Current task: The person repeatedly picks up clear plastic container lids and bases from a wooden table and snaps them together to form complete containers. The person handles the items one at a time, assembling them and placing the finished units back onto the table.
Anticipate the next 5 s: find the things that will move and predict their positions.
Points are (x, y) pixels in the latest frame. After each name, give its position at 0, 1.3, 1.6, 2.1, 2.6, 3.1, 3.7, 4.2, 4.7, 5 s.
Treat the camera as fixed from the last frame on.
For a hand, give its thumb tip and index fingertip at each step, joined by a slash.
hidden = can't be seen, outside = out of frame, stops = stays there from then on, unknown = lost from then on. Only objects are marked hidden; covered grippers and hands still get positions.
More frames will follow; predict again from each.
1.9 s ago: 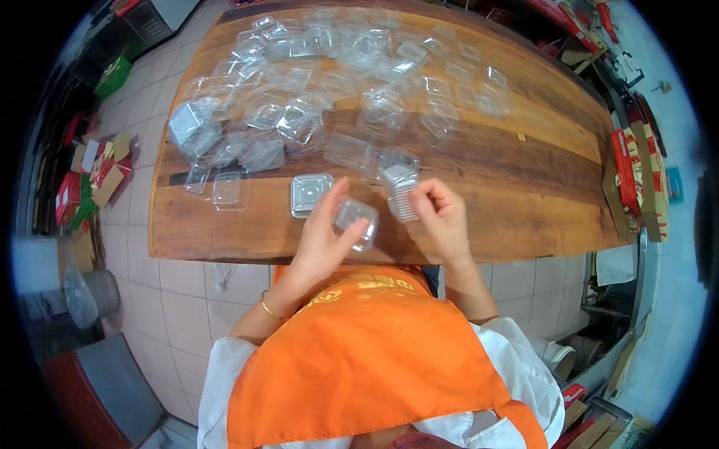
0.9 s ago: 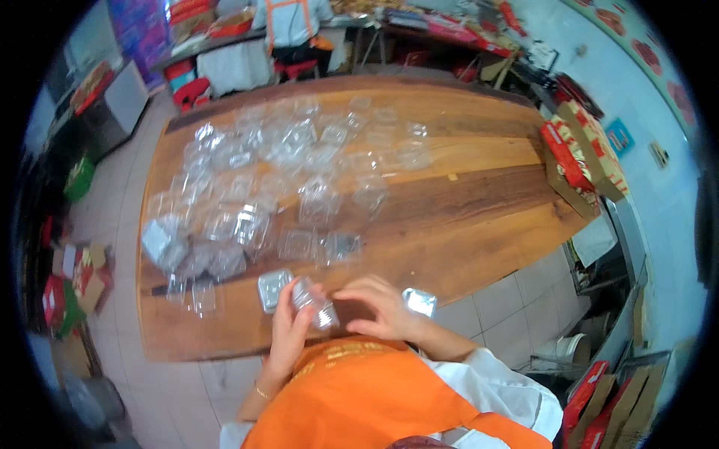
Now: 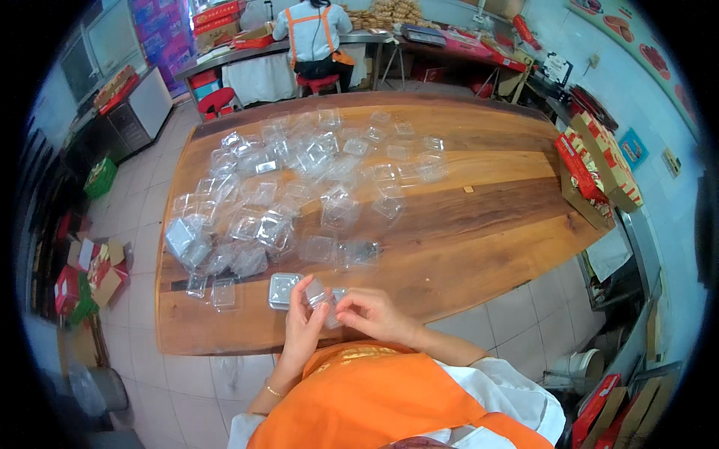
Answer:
clear ribbed plastic base: (317, 296) (319, 293) (347, 262) (318, 289) (323, 294) (324, 297) (327, 300) (329, 298) (339, 297) (343, 300)
left hand: (326, 307)/(311, 278) (323, 308)/(300, 277) (326, 307)/(304, 274) (333, 298)/(309, 267) (338, 303)/(317, 268) (338, 308)/(317, 272) (342, 314)/(323, 275) (343, 314)/(320, 271) (358, 318)/(336, 274) (359, 324)/(343, 278)
right hand: (340, 318)/(340, 311) (351, 285)/(353, 283) (368, 263)/(369, 265) (338, 300)/(340, 293) (342, 302)/(342, 301) (344, 308)/(344, 307) (347, 311)/(345, 312) (351, 302)/(350, 306) (355, 311)/(359, 306) (359, 315)/(361, 310)

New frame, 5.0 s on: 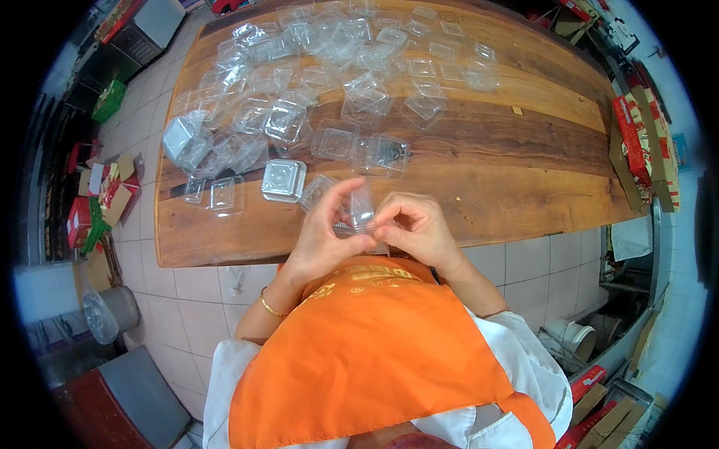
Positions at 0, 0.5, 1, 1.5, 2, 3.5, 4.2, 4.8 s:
left hand: (372, 242)/(360, 183) (372, 239)/(360, 183) (372, 241)/(361, 184) (372, 236)/(359, 182) (372, 236)/(359, 184) (371, 240)/(362, 190) (371, 238)/(362, 176) (368, 223)/(341, 173)
right hand: (373, 232)/(377, 227) (374, 231)/(377, 223) (376, 228)/(376, 223) (376, 227)/(379, 220) (378, 227)/(379, 220) (383, 226)/(380, 222) (384, 218)/(385, 220) (378, 226)/(376, 221)

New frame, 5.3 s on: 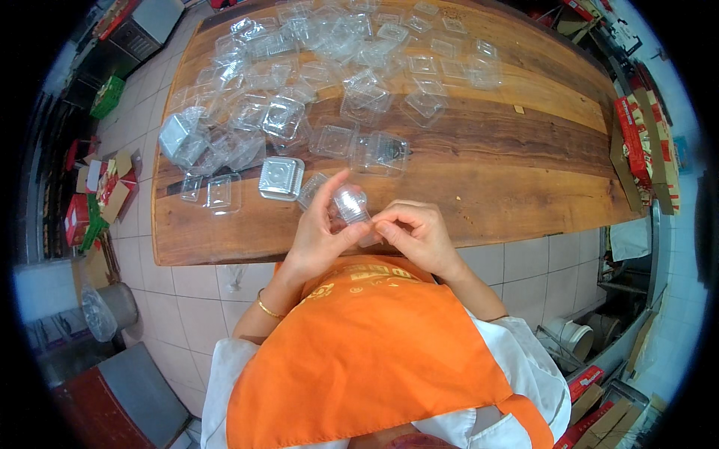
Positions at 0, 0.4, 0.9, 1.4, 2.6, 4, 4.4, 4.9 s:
left hand: (366, 227)/(345, 174) (366, 227)/(354, 179) (363, 229)/(362, 185) (363, 233)/(371, 186) (370, 236)/(357, 176) (365, 227)/(357, 185) (364, 226)/(360, 187) (373, 227)/(365, 185)

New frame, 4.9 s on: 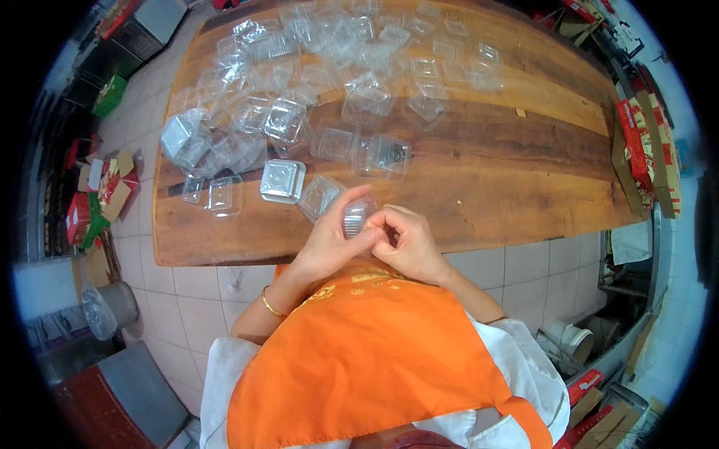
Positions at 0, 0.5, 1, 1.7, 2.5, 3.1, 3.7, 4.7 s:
stack of clear plastic bases: hidden (342, 215) (342, 215) (342, 215) (342, 215) (348, 206) hidden (368, 183)
clear ribbed plastic base: (358, 218) (410, 170) (453, 126) (485, 155) stops
clear ribbed plastic base: hidden (359, 171) (376, 157) (400, 139) (500, 116) stops
clear ribbed plastic base: hidden hidden hidden hidden hidden hidden (331, 197) (308, 215)
left hand: (374, 231)/(366, 188) (355, 175)/(353, 165) (417, 61)/(417, 38) (402, 132)/(401, 122) (305, 202)/(305, 193) (318, 221)/(311, 204) (316, 211)/(323, 201) (321, 228)/(304, 174)
right hand: (373, 236)/(376, 231) (436, 164)/(433, 166) (484, 124)/(481, 120) (444, 144)/(437, 145) (372, 220)/(370, 206) (336, 191)/(342, 162) (358, 174)/(347, 173) (334, 229)/(335, 223)

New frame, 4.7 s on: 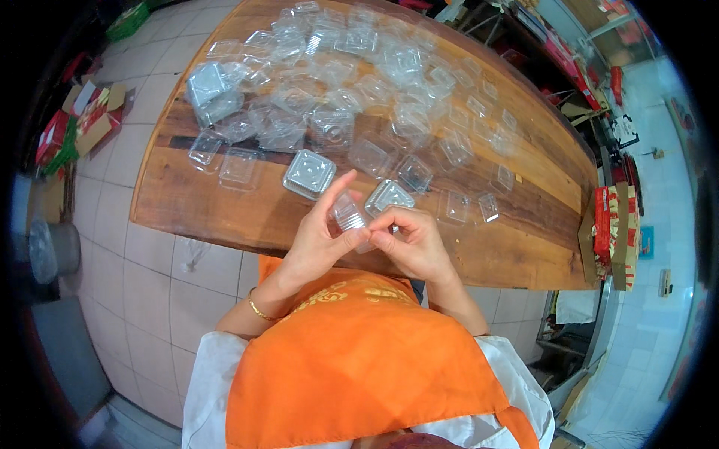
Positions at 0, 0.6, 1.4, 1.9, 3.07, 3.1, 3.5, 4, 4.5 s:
stack of clear plastic bases: (389, 200) (389, 200) (389, 200) (389, 200) (389, 200) (389, 200) (389, 200) (368, 200) (364, 204)
clear ribbed plastic base: (351, 218) (351, 221) (426, 178) (451, 157) stops
clear ribbed plastic base: hidden hidden (344, 222) (350, 219) (481, 163) stops
clear ribbed plastic base: (455, 205) (455, 205) (455, 205) (455, 205) (455, 205) (455, 205) (463, 207) (500, 201) (500, 201)
left hand: (368, 234)/(352, 176) (373, 241)/(357, 178) (370, 230)/(364, 184) (377, 228)/(371, 183) (359, 226)/(363, 210) (360, 227)/(364, 211) (360, 230)/(363, 215) (359, 231)/(353, 217) (355, 230)/(342, 207)
right hand: (370, 237)/(370, 232) (374, 236)/(373, 235) (455, 188)/(453, 182) (486, 184)/(497, 176) (472, 185)/(474, 180) (466, 191)/(468, 185) (447, 201)/(449, 196) (374, 225)/(387, 193) (425, 221)/(435, 203)

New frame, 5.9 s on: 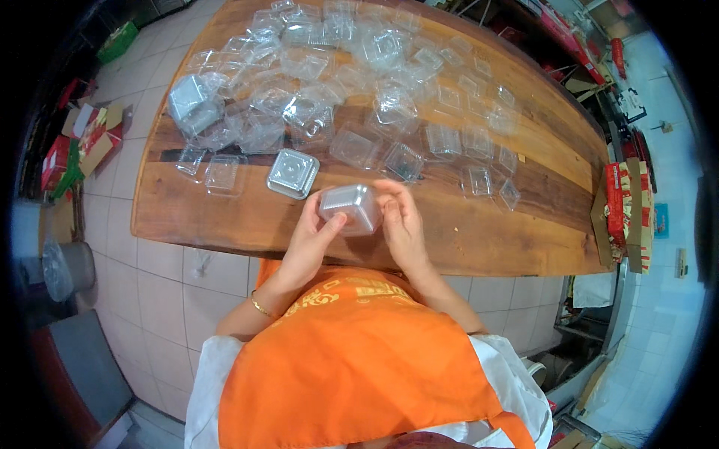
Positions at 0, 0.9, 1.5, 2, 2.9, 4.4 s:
stack of clear plastic bases: (349, 210) (348, 220) (358, 231) (354, 229) (343, 221) (382, 232)
clear ribbed plastic base: hidden hidden hidden hidden (395, 206) (401, 187)
left hand: (340, 211)/(337, 191) (356, 232)/(347, 194) (363, 242)/(356, 201) (361, 239)/(356, 204) (356, 236)/(334, 200) (336, 205)/(344, 184)
right hand: (373, 211)/(375, 196) (362, 243)/(357, 233) (383, 230)/(378, 233) (368, 249)/(373, 245) (416, 210)/(415, 208) (428, 189)/(419, 190)

